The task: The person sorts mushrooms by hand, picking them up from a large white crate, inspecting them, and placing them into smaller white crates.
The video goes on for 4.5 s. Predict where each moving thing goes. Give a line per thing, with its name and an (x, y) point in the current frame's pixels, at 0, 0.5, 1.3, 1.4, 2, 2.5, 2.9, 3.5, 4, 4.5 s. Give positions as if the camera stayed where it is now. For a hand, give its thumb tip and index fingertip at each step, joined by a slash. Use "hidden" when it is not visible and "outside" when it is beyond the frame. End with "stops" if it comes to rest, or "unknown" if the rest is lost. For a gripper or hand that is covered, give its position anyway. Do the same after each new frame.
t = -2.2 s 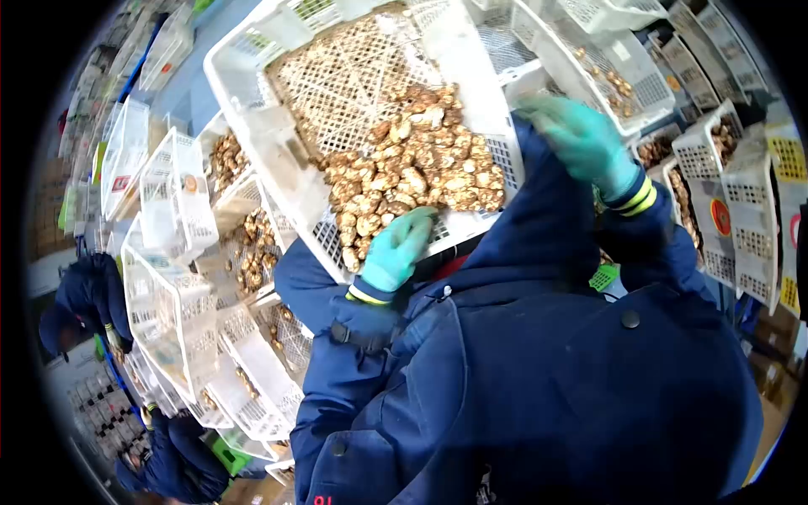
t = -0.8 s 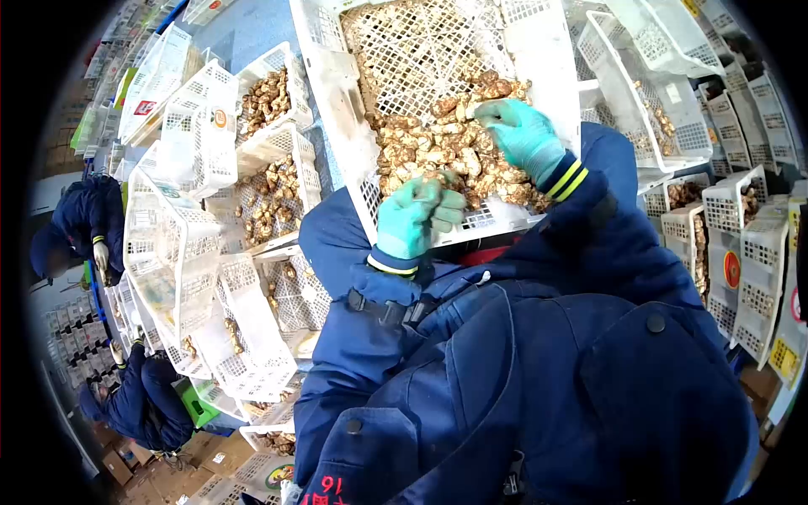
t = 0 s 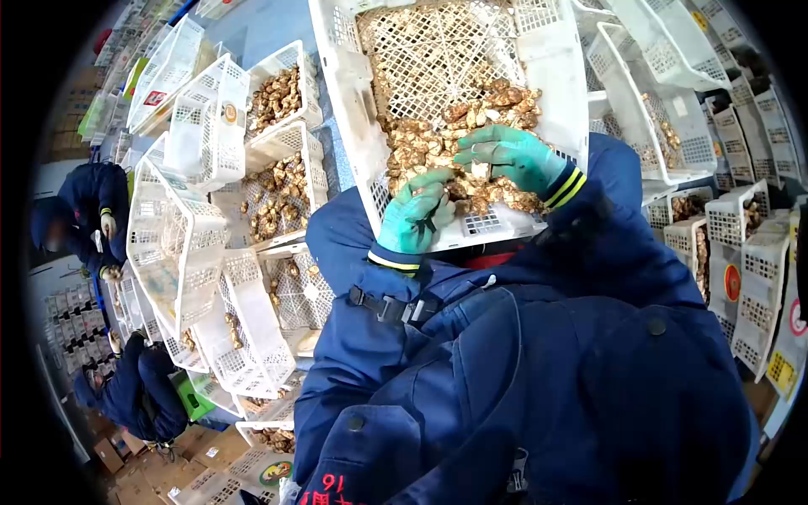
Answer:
small handful of pale mushrooms: (443, 192) (446, 195) (313, 221) (301, 214) hidden hidden hidden hidden hidden hidden
handful of stubby brown mushrooms: hidden hidden hidden hidden hidden (424, 212) (336, 213) (342, 218) (334, 227) (394, 223)
plump cream mushroom: hidden hidden hidden hidden hidden hidden hidden hidden (423, 200) (389, 188)
left hand: (432, 194)/(442, 172) (428, 188)/(451, 173) (297, 202)/(314, 180) (275, 202)/(287, 183) (390, 189)/(429, 184) (415, 189)/(437, 182) (309, 200)/(330, 178) (302, 209)/(328, 173) (297, 213)/(326, 189) (368, 201)/(394, 166)
right hand: (479, 158)/(464, 147) (459, 171)/(436, 149) (525, 125)/(506, 124) (522, 125)/(505, 125) (439, 185)/(426, 169) (446, 112)/(442, 93) (463, 122)/(458, 106) (420, 178)/(415, 162) (429, 209)/(419, 184) (410, 162)/(402, 152)

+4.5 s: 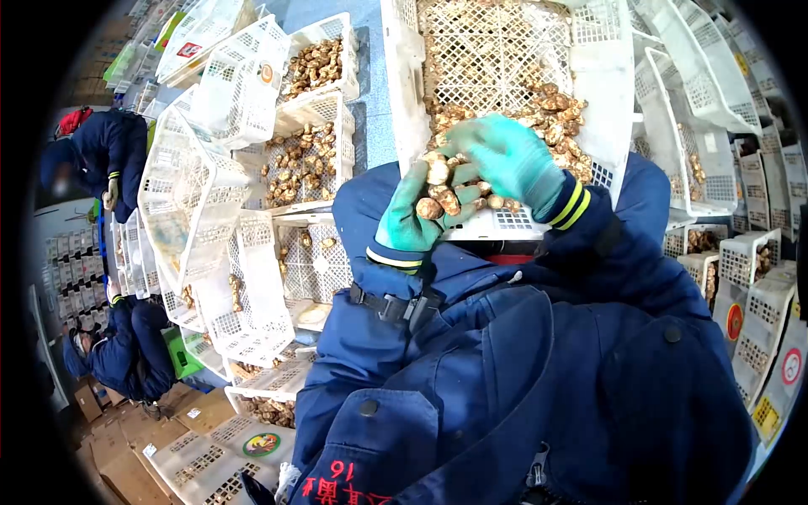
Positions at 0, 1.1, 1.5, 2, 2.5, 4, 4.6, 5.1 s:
plump cream mushroom: (437, 168) (449, 180) (426, 169) hidden hidden hidden hidden hidden
handful of brown and cream mushrooms: hidden hidden hidden hidden (480, 191) (468, 199) (468, 190) (458, 191)
left hand: (417, 176)/(446, 147) (451, 184)/(460, 158) (387, 158)/(438, 151) (324, 173)/(367, 150) (458, 165)/(481, 161) (456, 173)/(478, 166) (456, 173)/(476, 163) (466, 190)/(474, 172)
right hand: (463, 146)/(455, 135) (514, 169)/(502, 157) (521, 166)/(509, 154) (512, 177)/(495, 156) (507, 197)/(478, 176) (461, 123)/(466, 107) (483, 137)/(470, 127) (444, 144)/(450, 128)

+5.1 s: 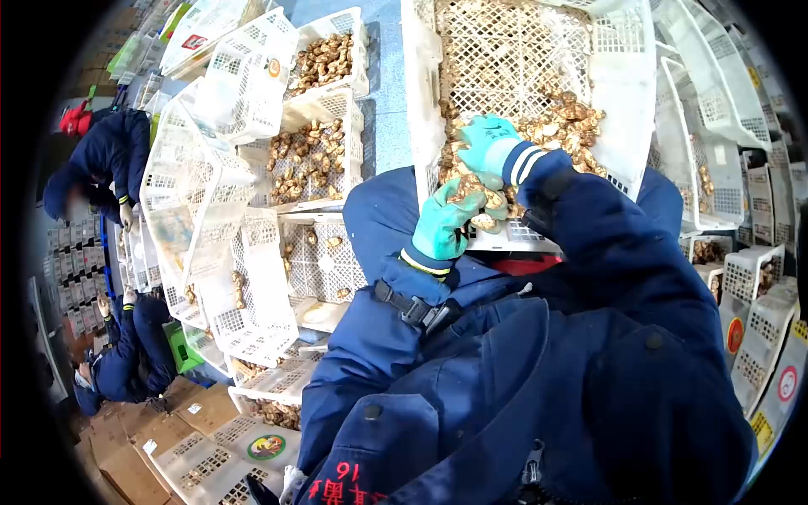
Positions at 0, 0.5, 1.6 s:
handful of brown and cream mushrooms: (477, 205) (491, 221) (475, 204)
left hand: (485, 204)/(494, 185) (493, 210)/(516, 200) (444, 171)/(482, 161)
right hand: (460, 150)/(466, 133) (469, 154)/(469, 138) (477, 192)/(475, 161)

